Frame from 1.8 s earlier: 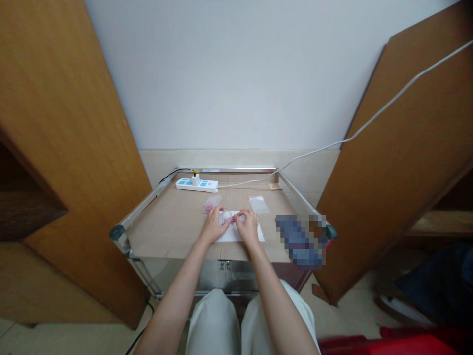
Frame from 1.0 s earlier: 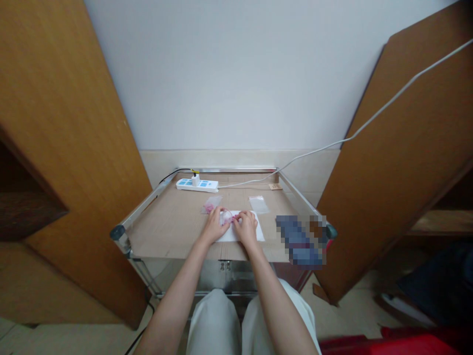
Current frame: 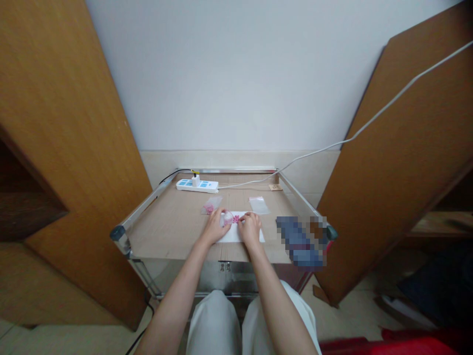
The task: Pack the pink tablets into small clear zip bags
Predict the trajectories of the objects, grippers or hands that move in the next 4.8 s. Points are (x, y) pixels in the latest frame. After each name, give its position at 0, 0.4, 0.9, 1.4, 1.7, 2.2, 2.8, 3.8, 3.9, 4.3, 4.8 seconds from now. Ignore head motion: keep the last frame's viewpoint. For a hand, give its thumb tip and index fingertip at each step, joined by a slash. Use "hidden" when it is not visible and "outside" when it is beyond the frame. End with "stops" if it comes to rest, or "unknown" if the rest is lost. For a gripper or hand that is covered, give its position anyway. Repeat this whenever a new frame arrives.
small clear zip bag: (226, 218) (226, 219) (227, 218) (225, 216) (227, 216) (230, 220) (230, 227) (226, 234) (226, 234) (227, 231) (229, 229)
left hand: (229, 222)/(228, 213) (229, 223)/(228, 213) (230, 223)/(228, 212) (230, 219)/(223, 207) (232, 222)/(221, 206) (224, 212)/(225, 212) (226, 215)/(226, 218) (230, 219)/(230, 221) (230, 220)/(230, 221) (228, 219)/(228, 220) (226, 217)/(227, 218)
right hand: (242, 221)/(239, 221) (242, 220)/(240, 220) (234, 215)/(232, 216) (231, 217)/(233, 219) (235, 214)/(234, 216) (240, 210)/(237, 214) (236, 214)/(235, 216) (231, 219)/(231, 220) (231, 219)/(231, 220) (231, 218)/(230, 219) (234, 217)/(232, 217)

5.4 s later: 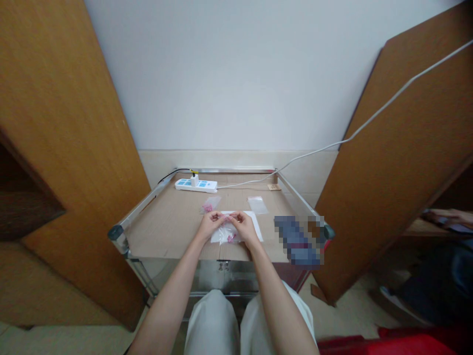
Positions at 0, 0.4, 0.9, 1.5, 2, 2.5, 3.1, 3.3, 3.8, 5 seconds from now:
small clear zip bag: (227, 231) (228, 230) (229, 225) (235, 209) (229, 206) (212, 198) (211, 202) stops
small clear zip bag: (257, 205) (257, 205) (257, 205) (257, 205) (257, 205) (257, 205) (257, 205) (257, 205) (254, 203) (262, 193)
left hand: (227, 218)/(225, 219) (227, 217)/(226, 219) (222, 214)/(224, 217) (235, 228)/(230, 211) (230, 217)/(227, 207) (215, 202)/(213, 200) (215, 209)/(215, 206) (216, 212)/(216, 209) stops
right hand: (230, 217)/(229, 217) (231, 216)/(229, 216) (236, 212)/(230, 214) (243, 208)/(240, 206) (238, 211)/(238, 202) (240, 210)/(238, 205) (240, 212)/(238, 208) (252, 209)/(253, 204) (253, 211)/(256, 208) (259, 185)/(256, 186)

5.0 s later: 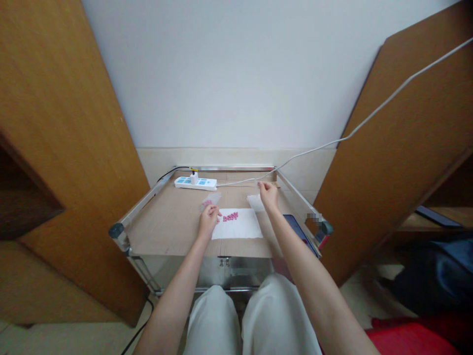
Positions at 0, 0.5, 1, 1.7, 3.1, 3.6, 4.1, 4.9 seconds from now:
small clear zip bag: (264, 190) (231, 210) (225, 214) (229, 217) (229, 220) (229, 220) (230, 219) (230, 217)
left hand: (219, 209)/(219, 208) (221, 206)/(226, 207) (220, 213)/(221, 206) (221, 214)/(220, 205) (229, 217)/(229, 221) stops
right hand: (260, 182)/(257, 184) (240, 205)/(238, 206) (229, 225)/(226, 225) (235, 216)/(235, 218) (232, 217)/(231, 223) (231, 219)/(231, 221) (234, 217)/(231, 219) (236, 218)/(235, 220)

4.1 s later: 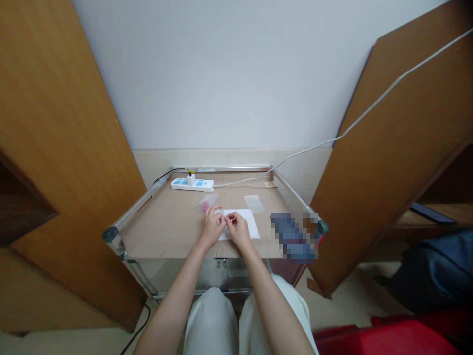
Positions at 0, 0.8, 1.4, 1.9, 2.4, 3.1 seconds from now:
left hand: (224, 219)/(224, 222) (223, 220)/(222, 223) (222, 219)/(222, 222) (225, 228)/(228, 207) (226, 229)/(229, 213) (225, 225)/(222, 211)

